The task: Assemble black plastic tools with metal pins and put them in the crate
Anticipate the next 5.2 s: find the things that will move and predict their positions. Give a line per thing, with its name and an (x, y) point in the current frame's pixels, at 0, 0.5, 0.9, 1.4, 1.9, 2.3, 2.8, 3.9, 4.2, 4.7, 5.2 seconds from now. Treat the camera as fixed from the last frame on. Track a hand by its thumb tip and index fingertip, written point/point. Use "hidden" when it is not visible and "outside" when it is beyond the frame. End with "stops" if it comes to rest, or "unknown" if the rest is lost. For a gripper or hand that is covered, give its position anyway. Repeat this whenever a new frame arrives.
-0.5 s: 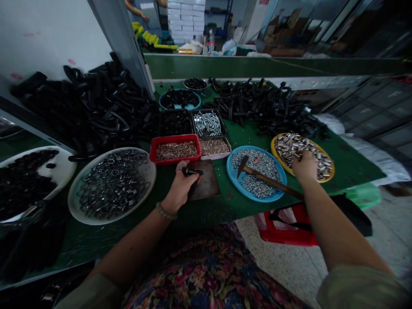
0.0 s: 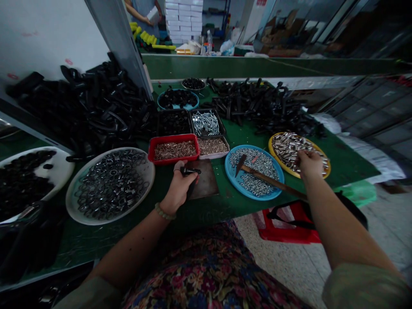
black plastic tool handle: (191, 177) (190, 178) (188, 178) (190, 178) (190, 180) (187, 174) (193, 165) (189, 182) (190, 191) (190, 188) (196, 188)
black plastic tool lever: hidden hidden hidden hidden hidden hidden hidden (275, 127) (238, 167) (224, 206) (213, 198)
silver metal sleeve: hidden hidden hidden (298, 152) (224, 159) (193, 166) (193, 157) (187, 164) (187, 168) (196, 181) (199, 181)
left hand: (198, 172)/(187, 163) (194, 166)/(185, 164) (198, 175)/(186, 165) (199, 177)/(189, 166) (196, 169)/(187, 162) (196, 174)/(184, 152) (201, 164)/(203, 158) (190, 166)/(188, 168) (191, 173)/(192, 174) (199, 188)/(202, 182) (202, 185)/(204, 183)

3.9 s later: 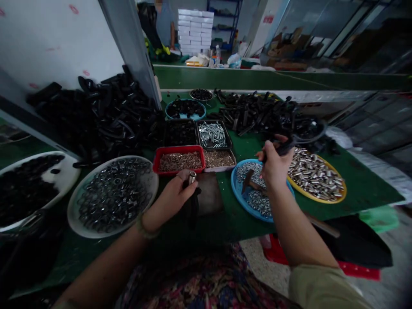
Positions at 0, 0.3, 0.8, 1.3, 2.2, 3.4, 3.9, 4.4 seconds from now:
wooden-handled hammer: (265, 191) (265, 191) (265, 191) (265, 191) (265, 191) (265, 191) (256, 199) (218, 206)
black plastic tool handle: (194, 199) (194, 208) (194, 206) (200, 206) (191, 205) (199, 202) stops
black plastic tool lever: (286, 146) (247, 187) (231, 228) (218, 218) (202, 199) (208, 194) (206, 189) (206, 190)
silver metal sleeve: (192, 179) (192, 183) (201, 199) (204, 198) (208, 197) (207, 199) (210, 197) (209, 195)
left hand: (196, 183)/(194, 185) (197, 191)/(197, 192) (205, 209)/(208, 202) (208, 205)/(210, 202) (184, 158)/(187, 156) (196, 191)/(202, 177) (198, 208)/(201, 194) (195, 206)/(194, 184)
right hand: (266, 145)/(276, 140) (249, 183)/(244, 172) (213, 196)/(216, 210) (210, 195)/(208, 208) (197, 159)/(191, 156) (211, 194)/(204, 185) (252, 195)/(249, 186) (219, 198)/(213, 188)

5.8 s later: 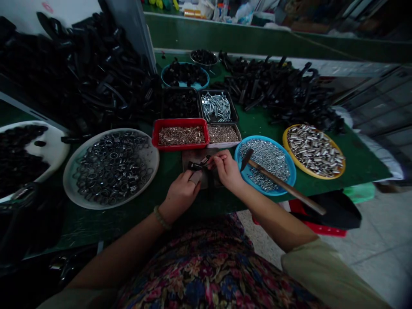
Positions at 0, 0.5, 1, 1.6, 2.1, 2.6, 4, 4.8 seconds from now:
wooden-handled hammer: (270, 176) (270, 176) (270, 176) (270, 176) (270, 176) (270, 176) (270, 176) (258, 171)
left hand: (199, 183)/(200, 175) (198, 183)/(200, 173) (199, 183)/(201, 175) (204, 174)/(202, 164) (222, 128)/(221, 131) (208, 161)/(209, 162) (205, 177)/(207, 171) (204, 179)/(208, 169)
right hand: (215, 157)/(215, 160) (207, 158)/(209, 159) (197, 142)/(203, 150) (257, 145)/(260, 145) (228, 132)/(227, 132) (229, 131)/(226, 130) (213, 157)/(212, 159) (257, 177)/(252, 164)

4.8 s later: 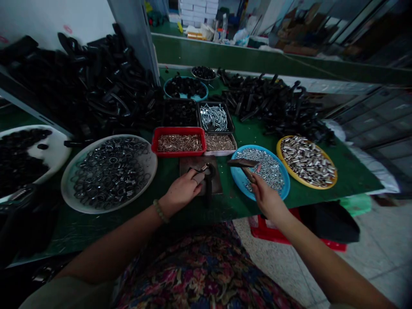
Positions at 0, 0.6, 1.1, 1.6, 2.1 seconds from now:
wooden-handled hammer: (251, 178) (217, 167) (242, 171) (261, 181) (256, 184)
left hand: (200, 185)/(204, 175) (199, 185)/(202, 176) (216, 138)/(216, 141) (216, 140)/(218, 143) (206, 173)/(205, 174)
right hand: (251, 183)/(247, 171) (228, 178)/(223, 166) (241, 181)/(238, 166) (248, 184)/(246, 171) (243, 187)/(239, 176)

